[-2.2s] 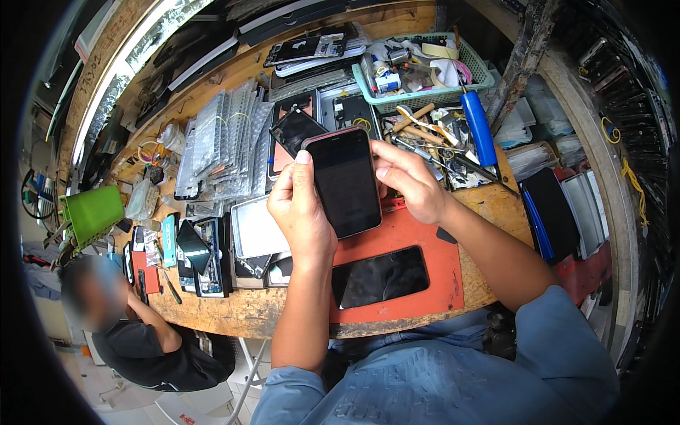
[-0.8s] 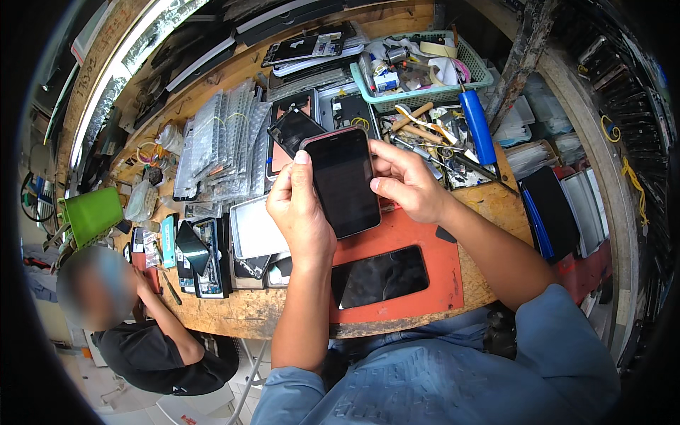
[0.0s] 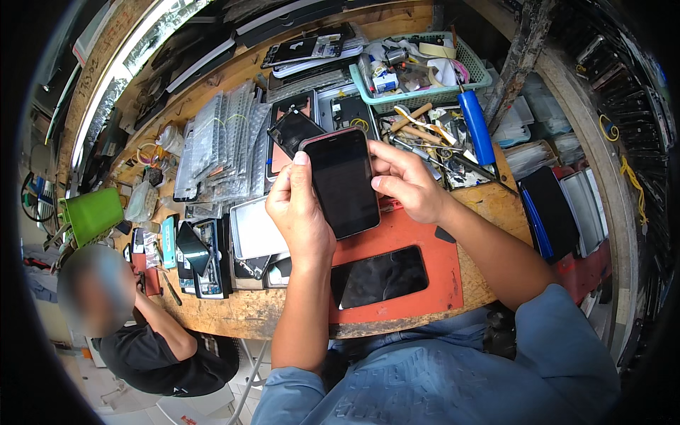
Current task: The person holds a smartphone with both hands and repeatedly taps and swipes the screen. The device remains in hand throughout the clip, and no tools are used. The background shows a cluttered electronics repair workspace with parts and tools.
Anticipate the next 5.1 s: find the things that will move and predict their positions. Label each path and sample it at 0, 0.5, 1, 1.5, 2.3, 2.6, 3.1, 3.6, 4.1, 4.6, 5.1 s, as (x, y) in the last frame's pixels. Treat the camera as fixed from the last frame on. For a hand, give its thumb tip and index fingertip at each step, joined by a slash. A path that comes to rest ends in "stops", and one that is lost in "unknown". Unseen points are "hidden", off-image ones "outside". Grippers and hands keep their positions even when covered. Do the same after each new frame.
left hand: (298, 154)/(317, 165) (297, 154)/(317, 166) (310, 155)/(326, 168) (299, 153)/(318, 172) (298, 158)/(313, 158) (298, 156)/(315, 161) (297, 154)/(316, 167) (296, 160)/(314, 153) (296, 159)/(313, 151) (299, 154)/(317, 170) (299, 155)/(316, 172)
right hand: (374, 181)/(353, 148) (374, 181)/(354, 147) (353, 200)/(355, 149) (364, 197)/(355, 148) (374, 184)/(352, 148) (380, 181)/(352, 147) (368, 194)/(352, 153) (366, 189)/(352, 148) stops

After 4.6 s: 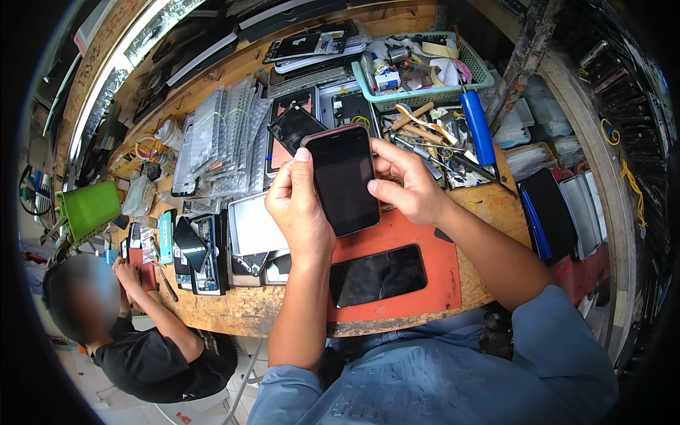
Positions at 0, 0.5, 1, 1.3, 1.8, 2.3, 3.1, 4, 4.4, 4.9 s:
left hand: (300, 151)/(317, 167) (299, 151)/(317, 168) (299, 151)/(315, 170) (299, 150)/(315, 168) (297, 153)/(316, 160) (299, 150)/(316, 168) (297, 154)/(315, 151) (295, 154)/(310, 147) (298, 149)/(318, 160) (299, 150)/(319, 160)
right hand: (370, 183)/(354, 148) (367, 183)/(353, 150) (368, 196)/(353, 147) (367, 186)/(352, 144) (366, 191)/(354, 147) (370, 192)/(354, 146) (378, 192)/(356, 147) (377, 193)/(351, 144) (366, 199)/(353, 143) (365, 189)/(353, 144)

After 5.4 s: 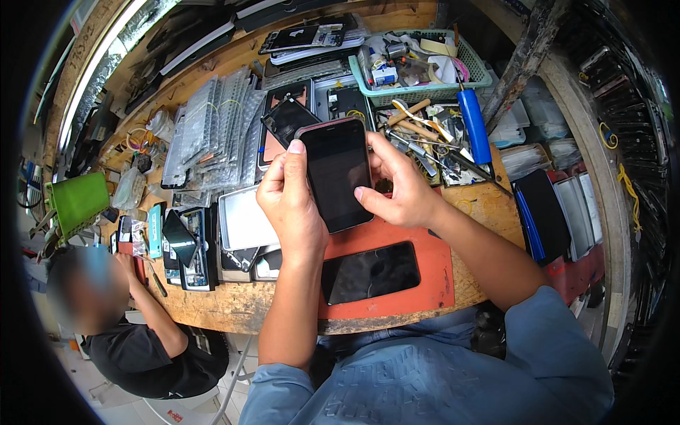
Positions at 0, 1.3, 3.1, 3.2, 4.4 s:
right hand: (356, 192)/(349, 138) (369, 161)/(348, 139) (357, 195)/(350, 139) (359, 195)/(350, 139) (362, 198)/(353, 137)

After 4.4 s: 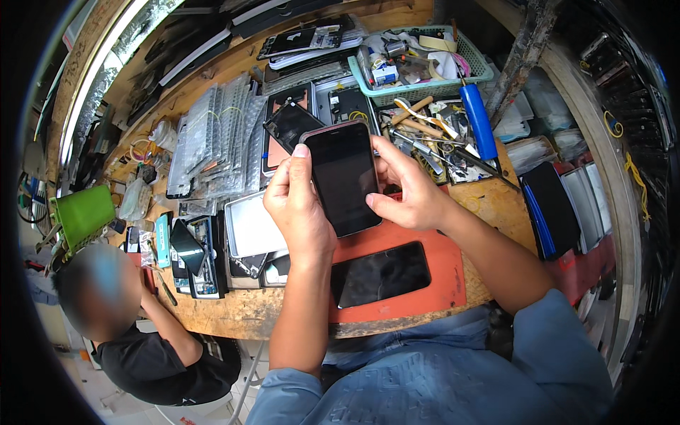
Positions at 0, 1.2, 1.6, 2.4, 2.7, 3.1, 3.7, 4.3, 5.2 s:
left hand: (296, 150)/(314, 148) (294, 153)/(312, 147) (295, 152)/(313, 147) (299, 145)/(317, 161) (297, 150)/(315, 156) (298, 149)/(315, 154) (299, 148)/(314, 175) (298, 148)/(314, 175) (299, 147)/(318, 164)
right hand: (369, 200)/(357, 139) (368, 208)/(359, 139) (365, 189)/(352, 140) (369, 199)/(356, 141) (367, 196)/(355, 141) (371, 186)/(358, 139) (371, 183)/(355, 140) (374, 192)/(357, 142) (365, 191)/(356, 143)

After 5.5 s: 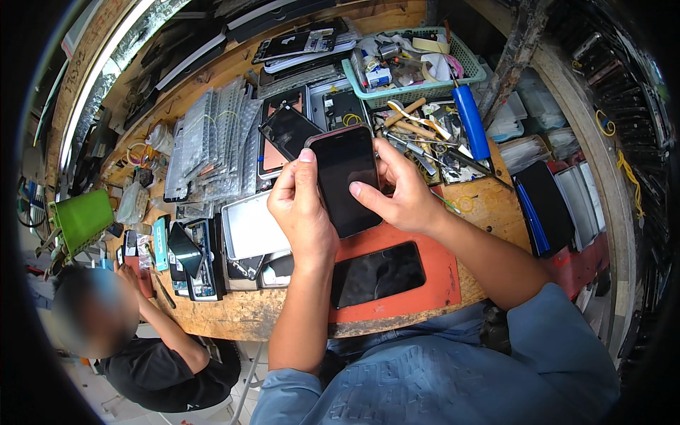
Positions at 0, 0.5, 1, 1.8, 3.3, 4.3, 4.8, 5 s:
right hand: (358, 192)/(351, 151) (372, 176)/(352, 148) (372, 164)/(353, 147) (364, 182)/(353, 139) (370, 195)/(352, 148) (380, 170)/(351, 143) (377, 171)/(352, 145) (372, 188)/(351, 148)

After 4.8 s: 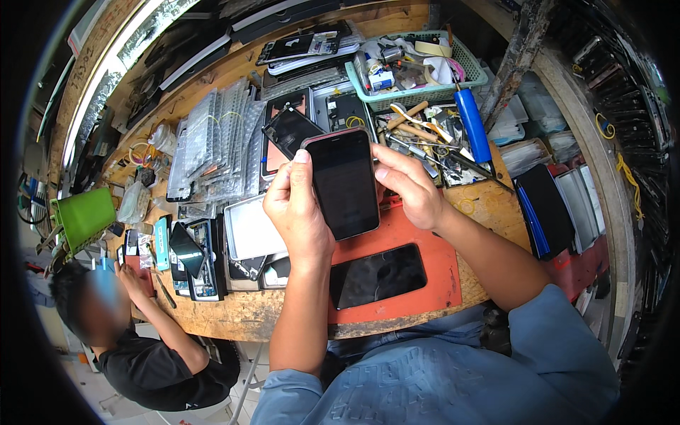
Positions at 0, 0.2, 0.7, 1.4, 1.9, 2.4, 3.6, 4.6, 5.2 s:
right hand: (379, 174)/(354, 148) (374, 190)/(353, 150) (371, 184)/(353, 152) (369, 183)/(353, 151) (371, 189)/(354, 148) (368, 182)/(352, 152) (367, 181)/(351, 151) (372, 189)/(354, 151) (369, 198)/(355, 156)

